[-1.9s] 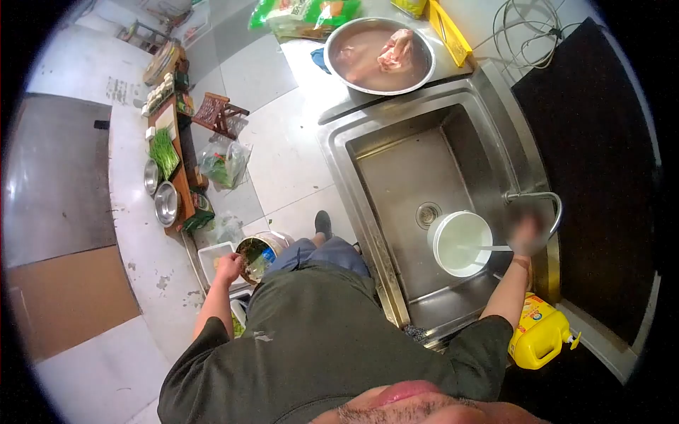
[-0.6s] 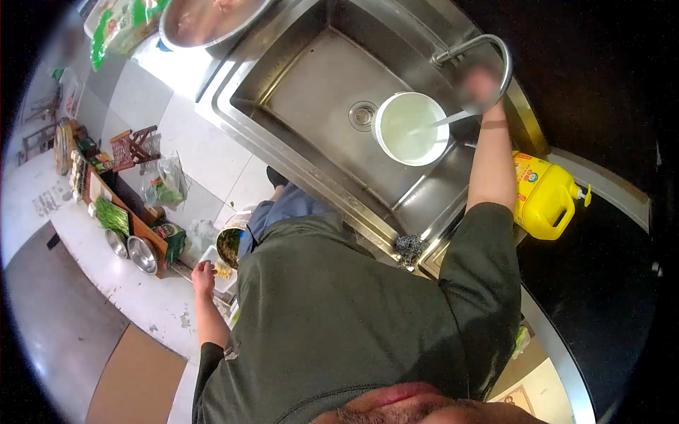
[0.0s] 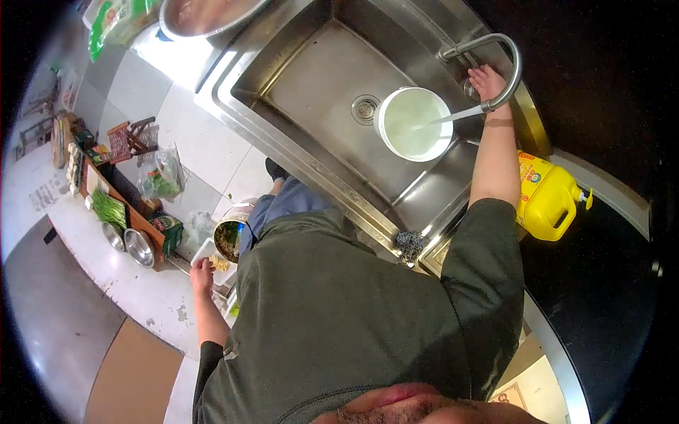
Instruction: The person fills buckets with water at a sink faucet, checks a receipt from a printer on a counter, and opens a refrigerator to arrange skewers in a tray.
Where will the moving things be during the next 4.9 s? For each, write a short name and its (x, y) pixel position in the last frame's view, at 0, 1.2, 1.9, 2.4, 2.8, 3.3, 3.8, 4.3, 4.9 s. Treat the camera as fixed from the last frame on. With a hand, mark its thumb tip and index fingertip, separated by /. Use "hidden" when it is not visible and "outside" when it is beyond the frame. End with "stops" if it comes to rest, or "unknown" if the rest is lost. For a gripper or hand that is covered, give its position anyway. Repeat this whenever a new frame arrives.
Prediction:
white plastic bucket: (415, 124) (415, 124) (415, 124) (415, 124) (415, 124) (415, 124) (415, 124) (415, 125) (394, 115)
left hand: (207, 259)/(208, 259) (207, 258)/(209, 257) (208, 258)/(209, 258) (207, 258)/(209, 257) (206, 256)/(208, 255) (207, 245)/(208, 245) (207, 220)/(207, 220) (207, 240)/(208, 240) (210, 245)/(211, 244)
right hand: (486, 66)/(478, 67) (487, 66)/(480, 67) (476, 65)/(476, 64) (465, 64)/(470, 62) (465, 65)/(469, 64) (485, 58)/(480, 57) (487, 106)/(479, 107) (457, 123)/(446, 122) (425, 126)/(425, 126)

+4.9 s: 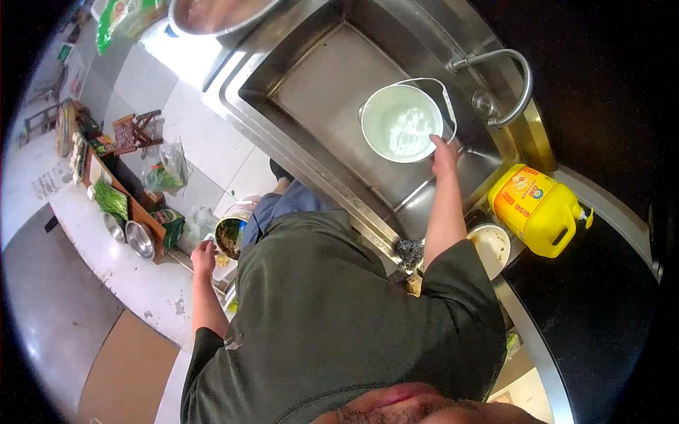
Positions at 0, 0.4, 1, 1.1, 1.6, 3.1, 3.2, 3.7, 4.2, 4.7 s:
white plastic bucket: (401, 123) (385, 117) (382, 114) (387, 117) (401, 135) (63, 122) (31, 141) hidden hidden hidden
left hand: (211, 243)/(212, 242) (212, 242)/(212, 241) (211, 239)/(214, 240) (212, 240)/(214, 241) (208, 237)/(211, 236) (139, 228)/(144, 227) (107, 206)/(112, 205) (128, 224)/(132, 226) (69, 156)/(73, 157) (52, 122)/(54, 122)
right hand: (431, 135)/(431, 135) (414, 131)/(417, 132) (411, 128)/(413, 133) (415, 134)/(416, 136) (424, 155)/(424, 156) unknown

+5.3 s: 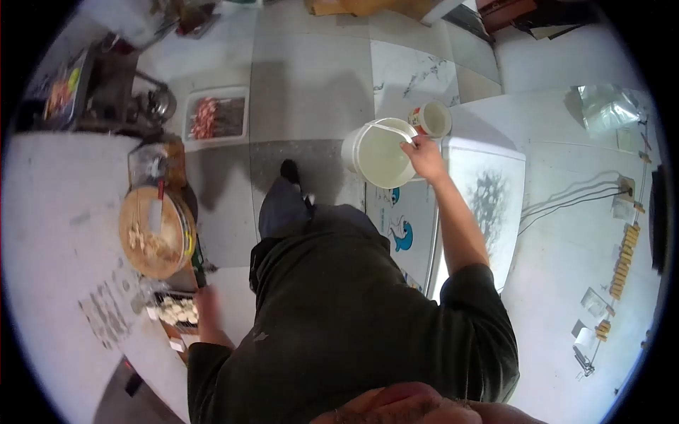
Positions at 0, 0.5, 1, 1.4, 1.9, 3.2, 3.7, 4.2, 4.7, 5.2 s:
white plastic bucket: (381, 153) (414, 75) (406, 85) (405, 85) (420, 49) hidden hidden hidden hidden hidden
left hand: (213, 287)/(213, 289) (187, 173)/(187, 179) (268, 58)/(261, 66) (272, 60)/(266, 68) (274, 25)/(273, 30) (501, 7)/(497, 7) outside outside outside outside
right hand: (405, 145)/(411, 148) (410, 80)/(413, 87) (407, 95)/(407, 100) (407, 97)/(408, 100) (452, 49)/(454, 52) (591, 92)/(594, 97) (531, 19)/(531, 21) outside outside unknown

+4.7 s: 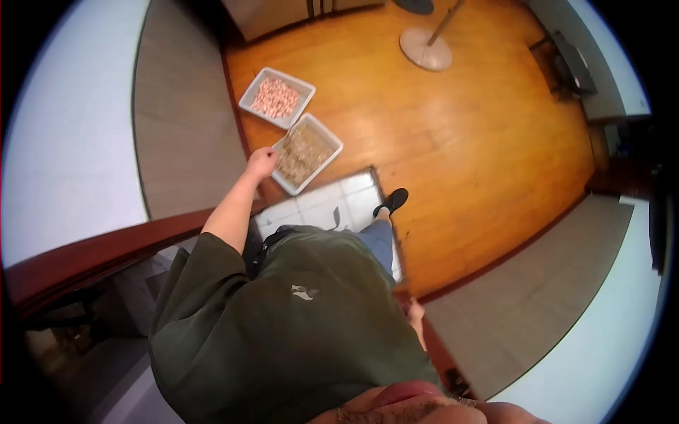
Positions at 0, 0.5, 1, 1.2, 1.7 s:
left hand: (276, 157)/(275, 160) (317, 76)/(318, 83) outside outside outside
right hand: (412, 295)/(409, 300) (508, 136)/(508, 138) (467, 51)/(466, 55) (459, 49)/(460, 51) outside

